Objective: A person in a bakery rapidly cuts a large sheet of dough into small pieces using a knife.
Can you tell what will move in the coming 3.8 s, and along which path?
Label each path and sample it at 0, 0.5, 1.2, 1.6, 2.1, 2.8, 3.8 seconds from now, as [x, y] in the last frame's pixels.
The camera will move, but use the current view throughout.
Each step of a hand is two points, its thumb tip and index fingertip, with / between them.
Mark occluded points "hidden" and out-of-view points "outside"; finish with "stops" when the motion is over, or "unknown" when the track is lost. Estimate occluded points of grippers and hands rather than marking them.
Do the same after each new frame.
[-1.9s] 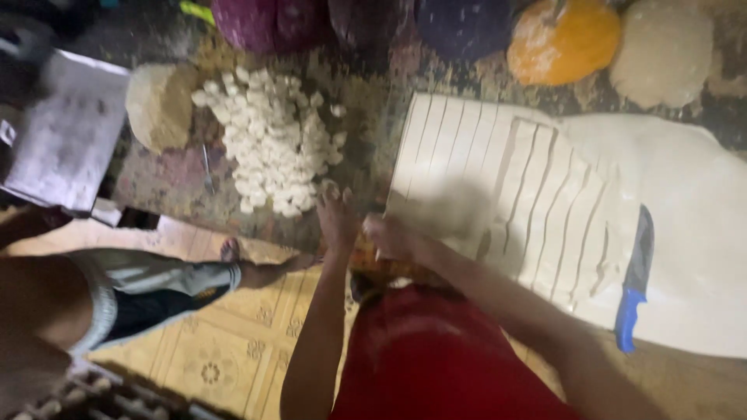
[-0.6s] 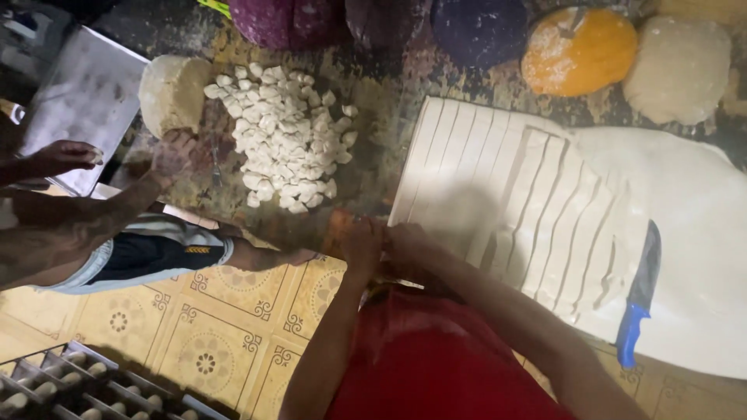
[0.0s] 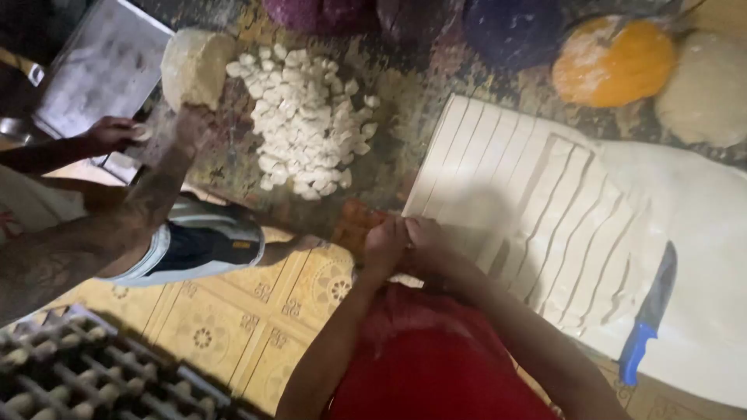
left hand: [401, 230]/[396, 222] [385, 204]/[369, 184] [396, 217]/[390, 229] [411, 221]/[408, 215] [393, 199]/[390, 216] [380, 208]/[379, 193] [403, 225]/[402, 224]
right hand: [405, 248]/[396, 223] [386, 218]/[394, 201] [396, 260]/[411, 259] [402, 242]/[398, 200] [407, 240]/[404, 239] [406, 220]/[403, 206] [384, 248]/[387, 228]

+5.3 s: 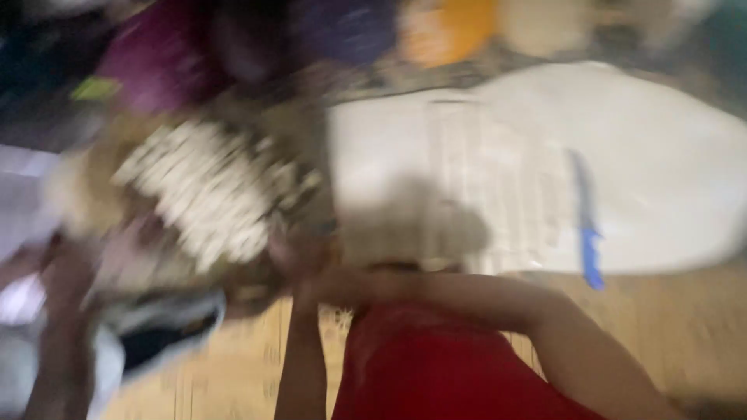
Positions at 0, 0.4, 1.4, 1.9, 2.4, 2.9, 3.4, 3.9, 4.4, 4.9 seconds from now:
long dough strip: hidden hidden hidden hidden [421, 171] [447, 167] [413, 164] [341, 245] [339, 270] [369, 205]
left hand: [305, 239]/[286, 239] [333, 250]/[328, 249] [361, 272]/[355, 263] [247, 229]/[222, 223] [406, 247]/[404, 251] [450, 107]/[440, 106] [385, 198]/[375, 189] [308, 261]/[295, 249] [306, 257]/[298, 252] [297, 245]/[300, 262]
right hand: [284, 285]/[283, 279] [342, 296]/[325, 261] [370, 280]/[367, 263] [331, 293]/[327, 302] [424, 225]/[428, 216] [487, 141]/[481, 129] [455, 188]/[462, 172] [407, 268]/[416, 249] [384, 281]/[382, 270] [285, 285]/[294, 266]

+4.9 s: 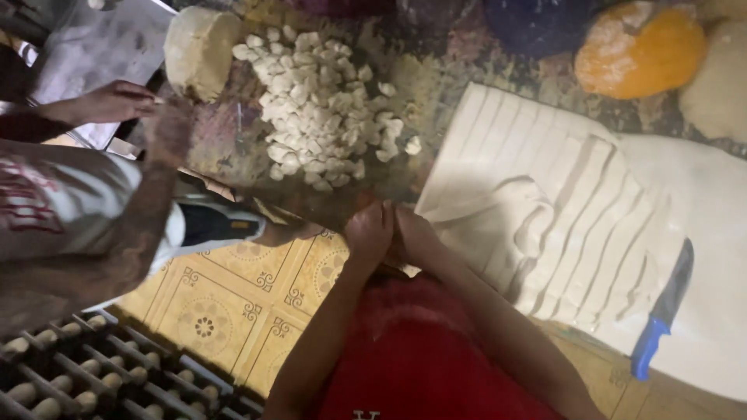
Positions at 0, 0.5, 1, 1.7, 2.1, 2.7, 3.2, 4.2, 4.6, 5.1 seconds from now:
left hand: [390, 204]/[382, 221] [376, 183]/[349, 149] [388, 200]/[382, 223] [395, 202]/[391, 218] [397, 192]/[380, 167] [378, 168]/[372, 167] [399, 193]/[394, 212] [385, 154]/[358, 140] [402, 197]/[396, 214] [393, 169]/[388, 173]
right hand: [375, 237]/[387, 223] [381, 237]/[381, 224] [385, 248]/[383, 223] [399, 241]/[395, 223] [398, 172]/[401, 192] [384, 221]/[374, 225] [405, 228]/[409, 225] [389, 203]/[391, 205] [398, 225]/[408, 213] [402, 203]/[409, 194]

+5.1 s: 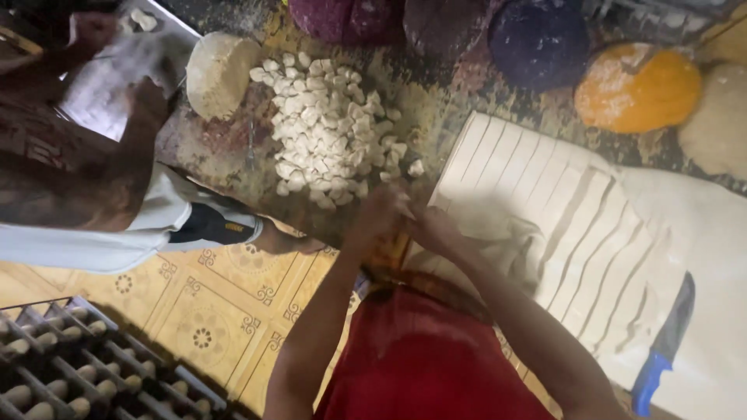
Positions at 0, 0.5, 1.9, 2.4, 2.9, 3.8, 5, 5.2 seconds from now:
long dough strip: [490, 233] [490, 233] [485, 241] [485, 248] [489, 249] [482, 265] [486, 258] [485, 260]
left hand: [393, 188]/[389, 191] [396, 193]/[384, 177] [401, 201]/[393, 215] [410, 222]/[405, 239] [408, 193]/[409, 207] [410, 224]/[406, 241] [405, 204]/[399, 194] [412, 227]/[408, 233]
right hand: [402, 220]/[410, 212] [403, 242]/[408, 233] [394, 257]/[401, 242] [419, 247]/[415, 238] [411, 223]/[420, 229] [399, 263]/[404, 250] [409, 206]/[398, 212] [398, 259]/[405, 220]

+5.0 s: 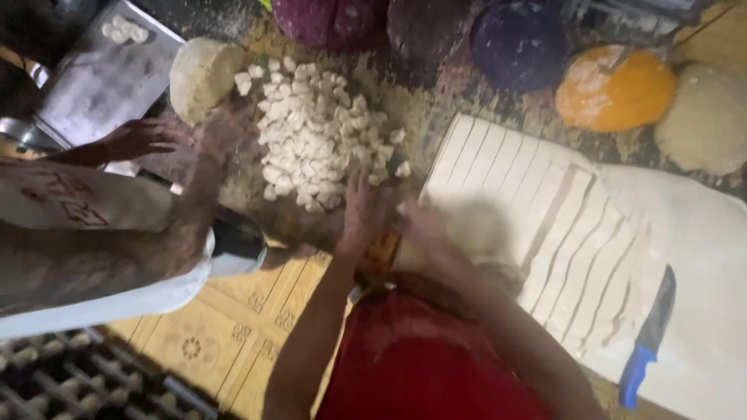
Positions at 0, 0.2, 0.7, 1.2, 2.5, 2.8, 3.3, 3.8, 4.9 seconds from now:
long dough strip: [473, 257] [472, 258] [462, 260] [473, 272] [405, 237] [400, 228] hidden hidden hidden
left hand: [392, 206]/[386, 196] [399, 228]/[395, 234] [379, 188]/[373, 176] [404, 222]/[397, 232] [400, 237]/[397, 236] [405, 224]/[399, 230] [403, 218]/[398, 236] [397, 218]/[390, 219] [415, 221]/[411, 223]
right hand: [395, 207]/[385, 214] [386, 260]/[392, 222] [385, 235]/[393, 228] [408, 251]/[413, 248] [399, 209]/[396, 205] [402, 249]/[406, 209] [395, 253]/[403, 250] [402, 218]/[400, 205] [407, 235]/[409, 221]

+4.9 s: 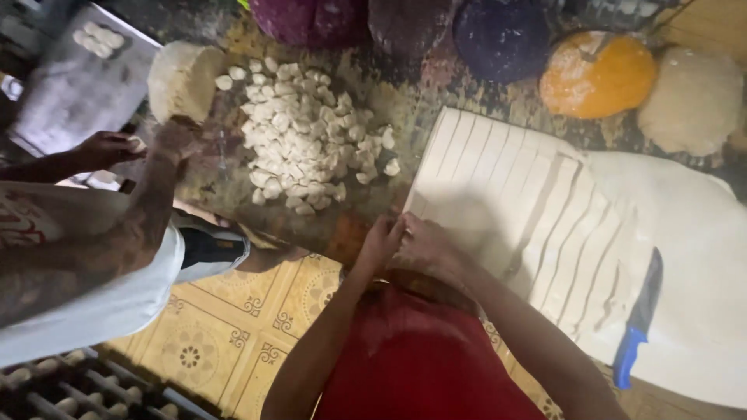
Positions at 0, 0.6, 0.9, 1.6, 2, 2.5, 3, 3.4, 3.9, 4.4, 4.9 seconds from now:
left hand: [405, 223]/[402, 225] [381, 202]/[363, 173] [387, 236]/[382, 247] [400, 233]/[389, 216] [394, 224]/[390, 243] [396, 250]/[396, 236] [379, 223]/[373, 240] [398, 256]/[394, 254] [378, 218]/[373, 229] [405, 267]/[401, 264] [368, 224]/[358, 218]
right hand: [399, 238]/[400, 223] [366, 212]/[374, 223] [392, 258]/[396, 232] [389, 232]/[391, 230] [387, 259]/[394, 247] [390, 269]/[397, 247] [387, 280]/[392, 276] [376, 272]/[385, 244] [390, 275]/[383, 260] [403, 283]/[408, 266] [373, 270]/[382, 269]

